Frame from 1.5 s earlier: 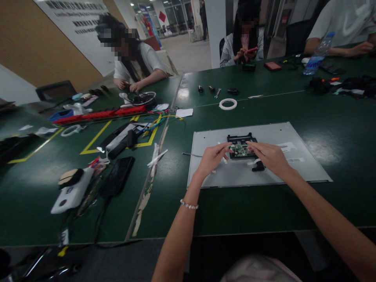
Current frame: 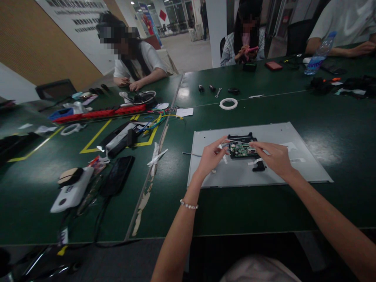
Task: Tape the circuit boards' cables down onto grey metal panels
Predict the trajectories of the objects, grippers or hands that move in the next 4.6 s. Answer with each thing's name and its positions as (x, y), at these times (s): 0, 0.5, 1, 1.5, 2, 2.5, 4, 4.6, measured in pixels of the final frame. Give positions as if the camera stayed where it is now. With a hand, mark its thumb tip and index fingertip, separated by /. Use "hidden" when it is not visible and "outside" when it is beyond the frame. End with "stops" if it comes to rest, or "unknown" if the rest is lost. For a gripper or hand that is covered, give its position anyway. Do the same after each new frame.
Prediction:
white tape strip: (243, 143) (243, 145) (246, 143) (252, 137) stops
left hand: (227, 149)/(228, 136) (225, 147)/(226, 139) (228, 149)/(230, 148) (240, 132)/(237, 134) (243, 131)/(241, 132) (242, 132)/(239, 133) (239, 131)/(240, 133) (241, 130)/(242, 131)
right hand: (258, 150)/(249, 145) (257, 150)/(250, 143) (261, 144)/(256, 141) (263, 139)/(262, 137) (262, 142)/(264, 137) (261, 143)/(262, 138) (261, 145)/(257, 144) (261, 142)/(255, 139)

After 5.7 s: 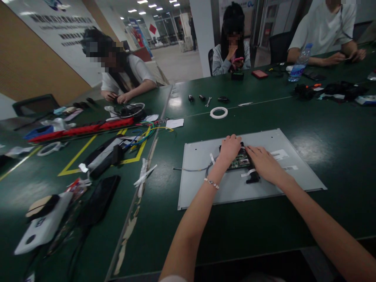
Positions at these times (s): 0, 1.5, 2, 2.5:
grey metal panel with labels: (244, 167) (250, 167) (249, 171) (253, 168)
left hand: (240, 144)/(240, 143) (192, 156)/(192, 149) (191, 161)/(189, 152) (191, 162)/(190, 154)
right hand: (256, 159)/(245, 150) (260, 152)/(259, 143) (238, 215)/(223, 194) (238, 202)/(228, 183)

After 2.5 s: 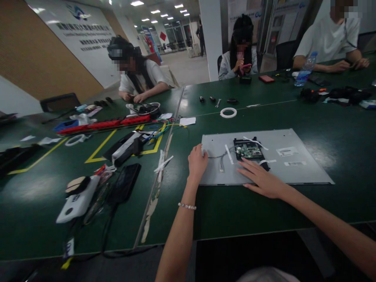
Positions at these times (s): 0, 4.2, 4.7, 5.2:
circuit board in black bracket with cables: hidden (336, 127) (306, 135) (284, 140)
left hand: (204, 153)/(203, 146) (212, 156)/(212, 151) stops

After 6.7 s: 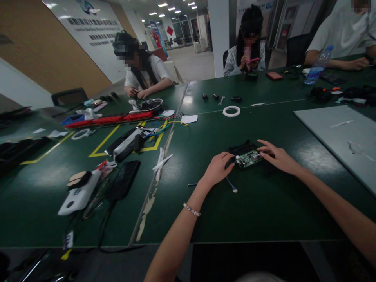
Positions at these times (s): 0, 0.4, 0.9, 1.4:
right hand: (263, 156)/(258, 142) (304, 138)/(306, 129) unknown

